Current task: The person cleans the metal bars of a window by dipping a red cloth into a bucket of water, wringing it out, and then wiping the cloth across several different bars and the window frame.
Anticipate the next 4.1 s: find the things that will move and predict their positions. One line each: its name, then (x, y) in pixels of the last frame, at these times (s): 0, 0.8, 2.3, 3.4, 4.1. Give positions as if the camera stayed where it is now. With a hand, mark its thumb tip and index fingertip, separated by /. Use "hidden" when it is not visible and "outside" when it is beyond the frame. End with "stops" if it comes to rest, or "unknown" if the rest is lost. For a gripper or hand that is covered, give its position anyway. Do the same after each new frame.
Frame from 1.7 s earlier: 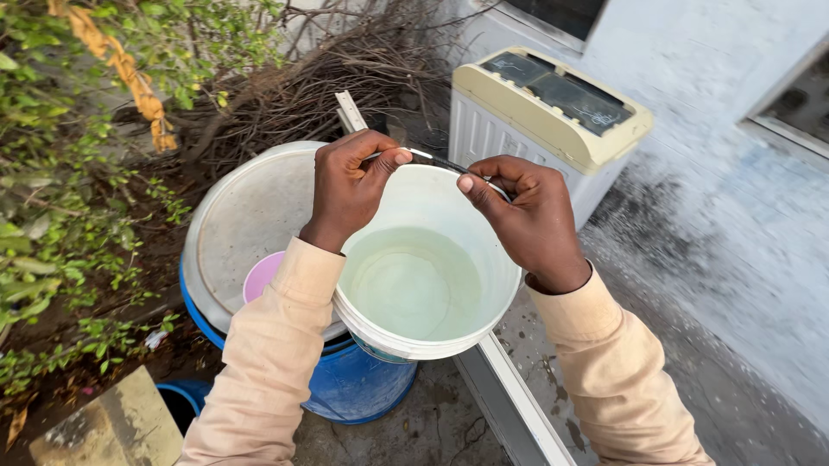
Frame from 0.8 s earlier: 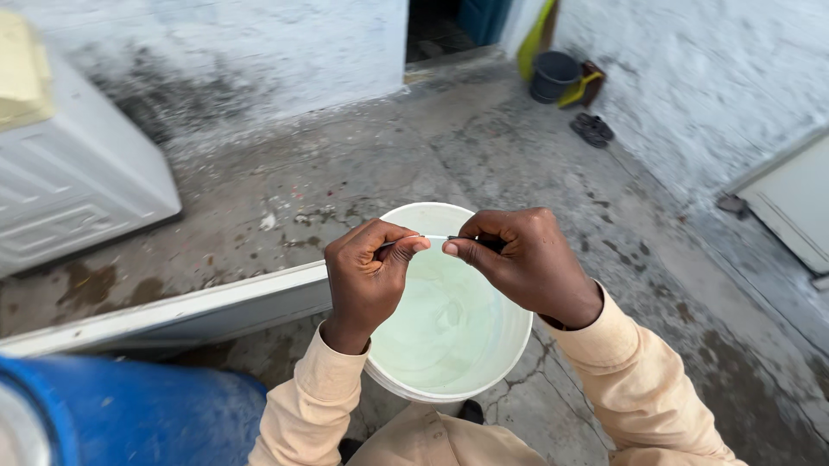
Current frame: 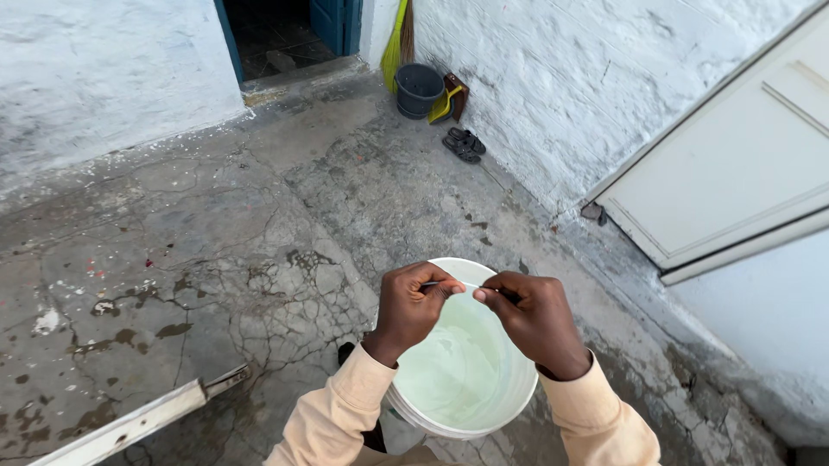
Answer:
white plastic bucket: (456, 352) (398, 8) outside outside outside
left hand: (460, 283)/(453, 284) outside outside outside outside
right hand: (477, 294)/(484, 291) outside outside outside outside

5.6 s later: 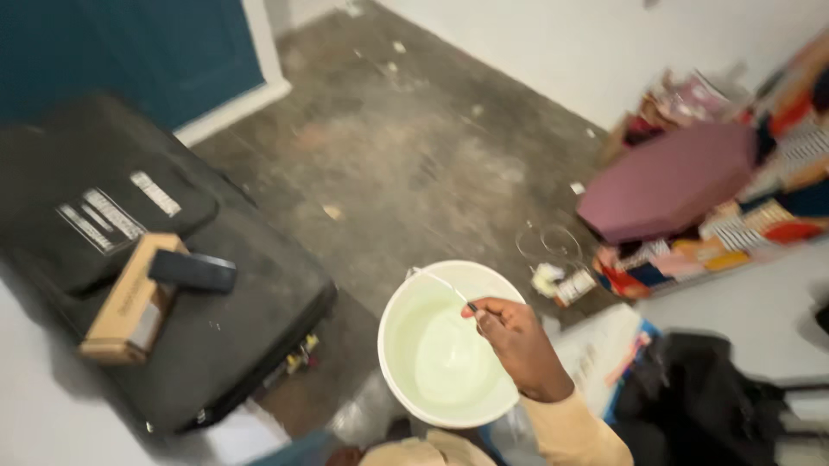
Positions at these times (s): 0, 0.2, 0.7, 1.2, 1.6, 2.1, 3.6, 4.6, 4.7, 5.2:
white plastic bucket: (453, 344) (440, 271) (408, 166) (336, 104) (296, 72) (315, 41) outside outside outside outside
left hand: (358, 421)/(355, 414) (356, 341)/(351, 336) (242, 273)/(200, 279) (235, 264)/(199, 275) (233, 196)/(193, 204) (293, 18)/(287, 19) outside outside outside outside
right hand: (477, 318)/(463, 321) (461, 244)/(447, 249) (414, 142)/(405, 151) (342, 85)/(335, 92) (301, 51)/(296, 60) (307, 36)/(303, 45) outside outside outside outside

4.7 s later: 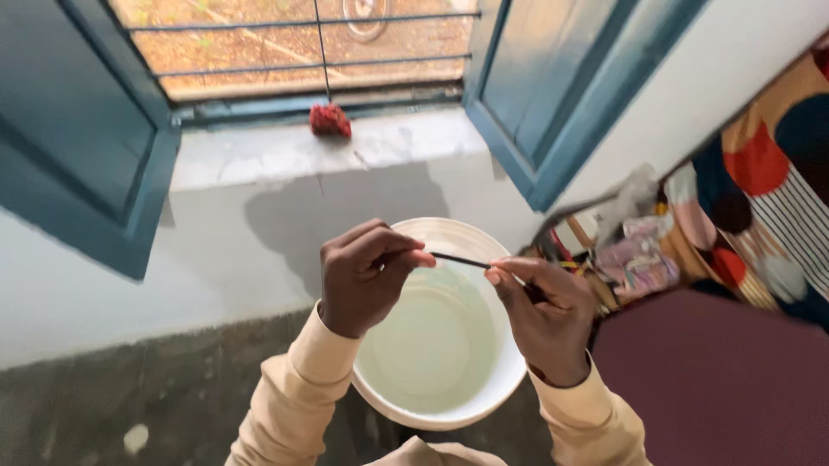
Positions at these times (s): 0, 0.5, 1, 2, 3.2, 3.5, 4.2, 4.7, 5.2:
white plastic bucket: (437, 326) (410, 140) (391, 69) (397, 104) (244, 103) (244, 113) (232, 92) (230, 85) (230, 85)
red cloth: (329, 122) (329, 122) (329, 122) (329, 122) (329, 122) (329, 122) (332, 118) (229, 32) (245, 150)
left hand: (431, 252)/(417, 246) (401, 45)/(393, 40) outside (346, 63)/(336, 51) (154, 59)/(155, 40) (156, 69)/(161, 53) (156, 60)/(144, 48) (181, 41)/(183, 25) (218, 109)/(225, 103)
right hand: (493, 269)/(498, 263) (446, 64)/(451, 61) outside (446, 46)/(438, 65) (294, 55)/(294, 60) (287, 61)/(288, 69) (329, 124)/(328, 108) (247, 28)/(229, 9) (269, 146)/(264, 152)

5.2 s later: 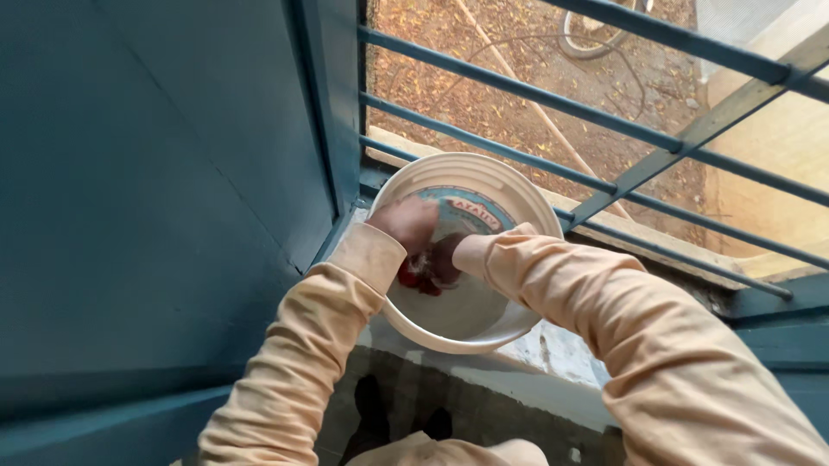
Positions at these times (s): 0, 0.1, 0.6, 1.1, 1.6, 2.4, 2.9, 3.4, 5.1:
red cloth: (417, 274) (419, 281) (452, 221) (498, 193) (453, 232) (508, 200) (514, 145) (522, 197) (533, 173)
left hand: (418, 237)/(428, 227) (422, 222)/(429, 221) (460, 202)/(467, 184) (463, 193)/(477, 189) (484, 199)/(497, 160) (475, 227)/(487, 214) (513, 78)/(499, 63) (553, 114)/(537, 82) (478, 206)/(491, 196)
right hand: (447, 282)/(436, 280) (437, 281)/(428, 280) (493, 181)/(477, 176) (574, 145)/(553, 164) (465, 220)/(483, 141) (581, 143)/(570, 136) (517, 232)/(512, 213) (523, 166)/(525, 114) (705, 53)/(672, 47)

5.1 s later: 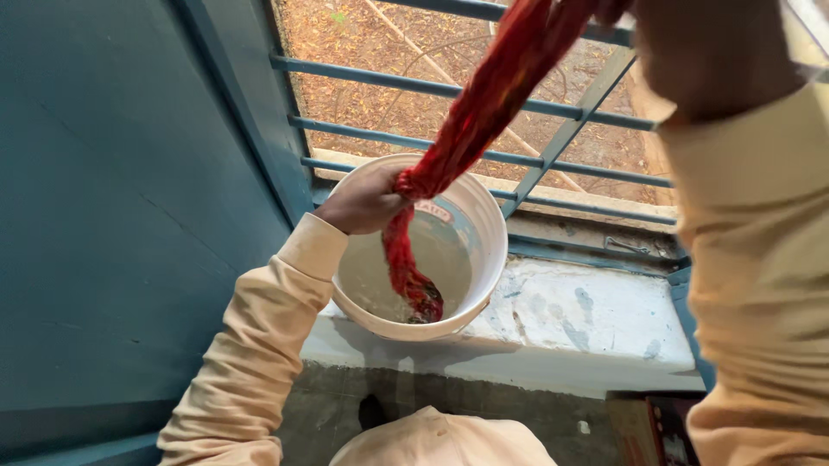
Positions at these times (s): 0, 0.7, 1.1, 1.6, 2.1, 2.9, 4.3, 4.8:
red cloth: (447, 155) (421, 186) (429, 167) (419, 181) (430, 165) (440, 195) hidden (433, 190)
left hand: (416, 197)/(427, 186) (423, 140)/(450, 103) (460, 73)/(476, 40) (438, 119)/(463, 89) (476, 82)/(488, 80) (440, 201)/(423, 168) (424, 155)/(423, 168) (446, 210)/(448, 179)
right hand: (547, 30)/(523, 29) (418, 265)/(417, 235) (391, 234)/(400, 196) (434, 252)/(423, 236) (394, 255)/(409, 199) (455, 166)/(436, 163) (424, 166)/(403, 173) (444, 162)/(424, 160)

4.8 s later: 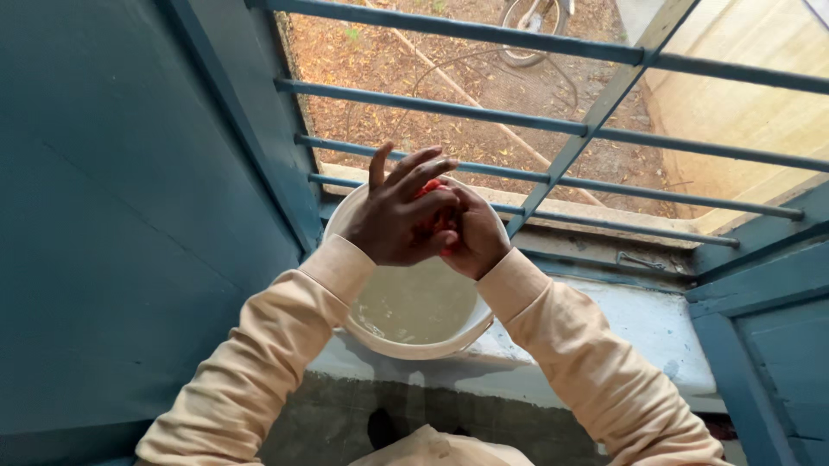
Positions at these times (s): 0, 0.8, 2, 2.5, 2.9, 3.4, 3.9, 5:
red cloth: (434, 210) (407, 212) (623, 329) (590, 311) (573, 299) (614, 280) (702, 258) hidden
left hand: (447, 231)/(448, 201) (392, 158)/(404, 182) (598, 314)/(592, 302) (544, 298)/(540, 271) (548, 305)/(548, 289) (598, 274)/(599, 262) (668, 222)/(668, 218) unknown
right hand: (447, 182)/(427, 179) (420, 176)/(403, 189) (680, 315)/(673, 302) (630, 343)/(647, 314) (607, 320)/(602, 306) (641, 276)/(639, 258) (782, 248)/(751, 225) unknown

